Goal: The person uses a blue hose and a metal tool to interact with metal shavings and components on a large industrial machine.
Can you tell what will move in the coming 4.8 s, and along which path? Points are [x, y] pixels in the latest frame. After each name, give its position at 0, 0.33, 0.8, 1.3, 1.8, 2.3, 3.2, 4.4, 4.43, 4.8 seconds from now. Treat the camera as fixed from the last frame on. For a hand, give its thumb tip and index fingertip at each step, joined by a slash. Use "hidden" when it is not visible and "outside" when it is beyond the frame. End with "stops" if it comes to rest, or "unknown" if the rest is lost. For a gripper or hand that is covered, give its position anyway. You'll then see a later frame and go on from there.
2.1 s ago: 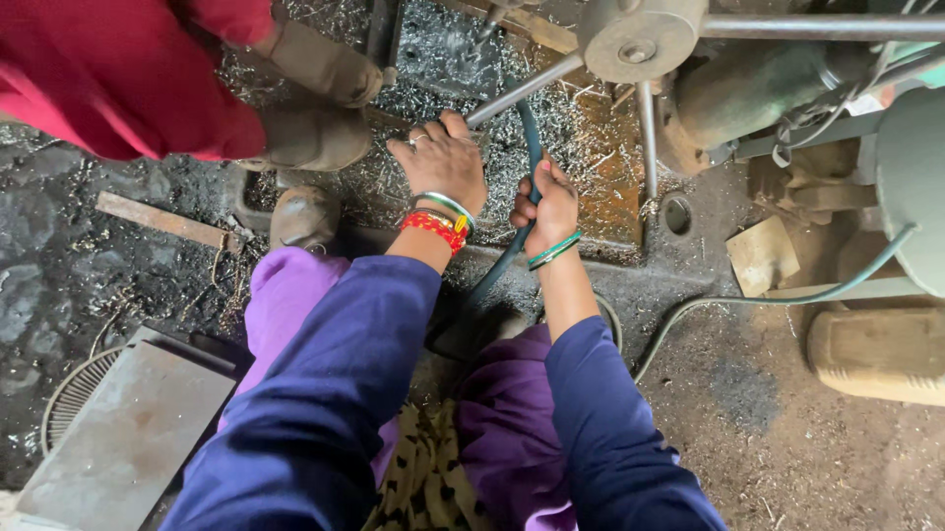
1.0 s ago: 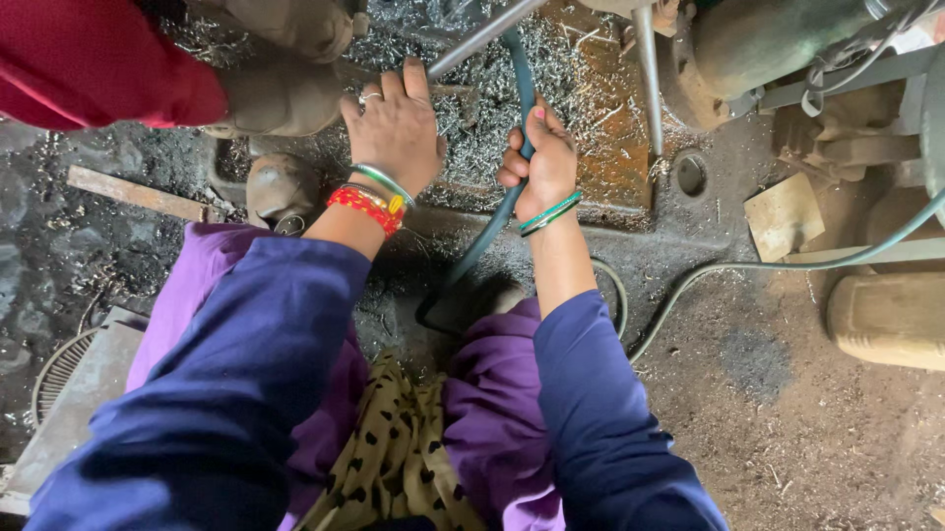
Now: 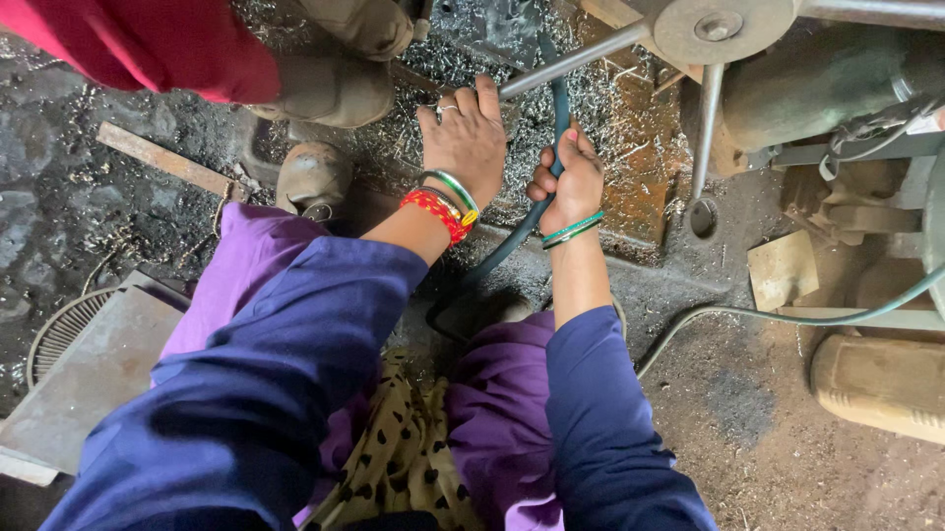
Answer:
spoked metal feed handle: [574, 60] [572, 61] [560, 67] [537, 78] stops

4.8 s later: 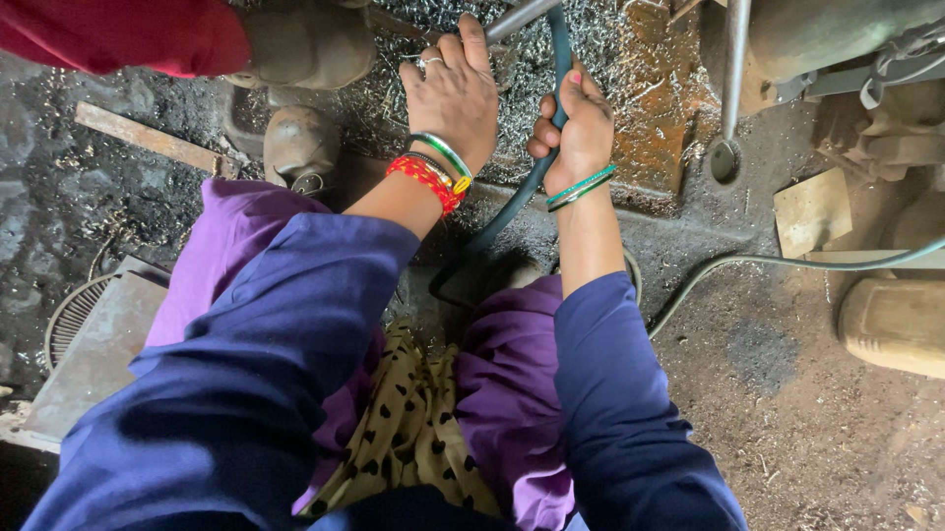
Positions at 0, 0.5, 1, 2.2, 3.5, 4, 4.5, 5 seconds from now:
spoked metal feed handle: [521, 15] [521, 16] [516, 21] [510, 24] stops

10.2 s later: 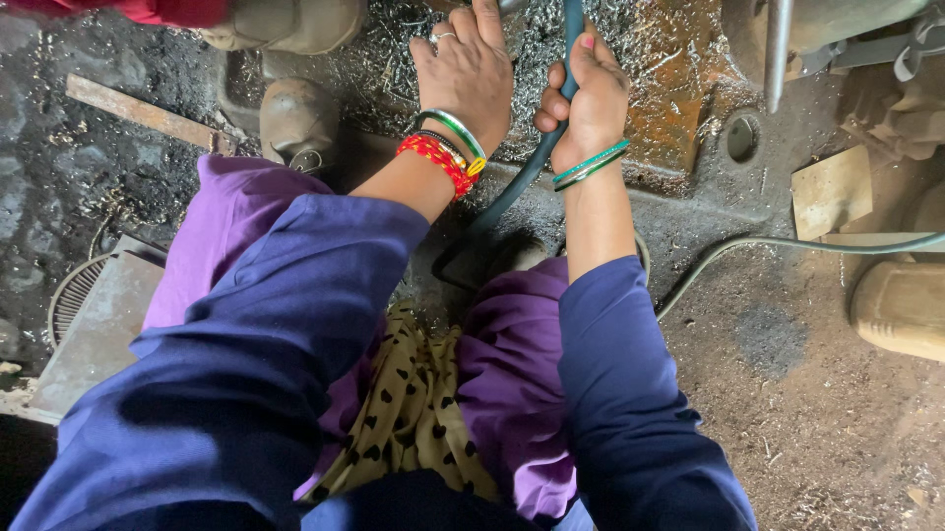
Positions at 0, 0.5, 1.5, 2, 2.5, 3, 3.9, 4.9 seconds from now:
left hand: [484, 64]/outside [485, 66]/outside [495, 70]/outside [491, 73]/outside [492, 74]/outside [494, 73]/outside [496, 81]/outside [501, 83]/outside

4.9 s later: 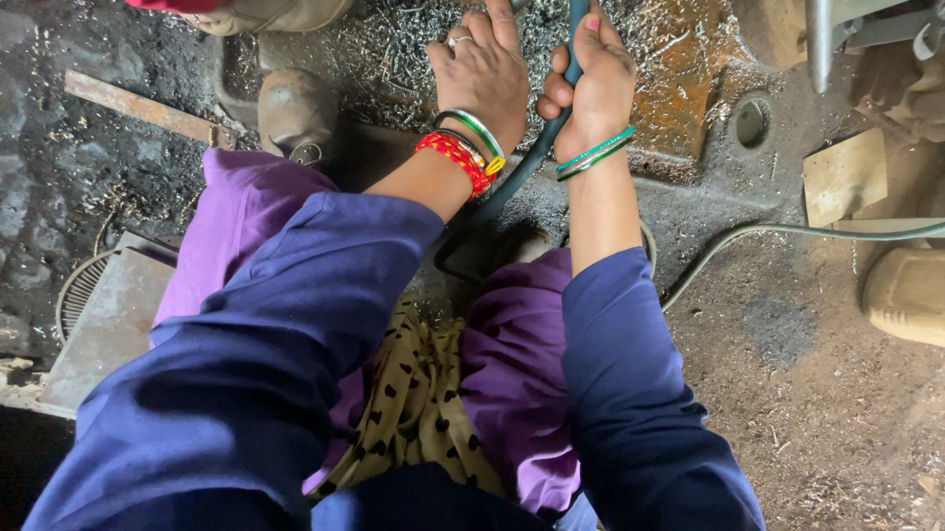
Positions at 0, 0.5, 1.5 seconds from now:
spoked metal feed handle: [520, 1] [826, 46] [837, 48]
left hand: [502, 72]/outside [534, 112]/outside [532, 107]/outside
right hand: [594, 17]/outside [601, 12]/[581, 10] [604, 16]/[582, 11]

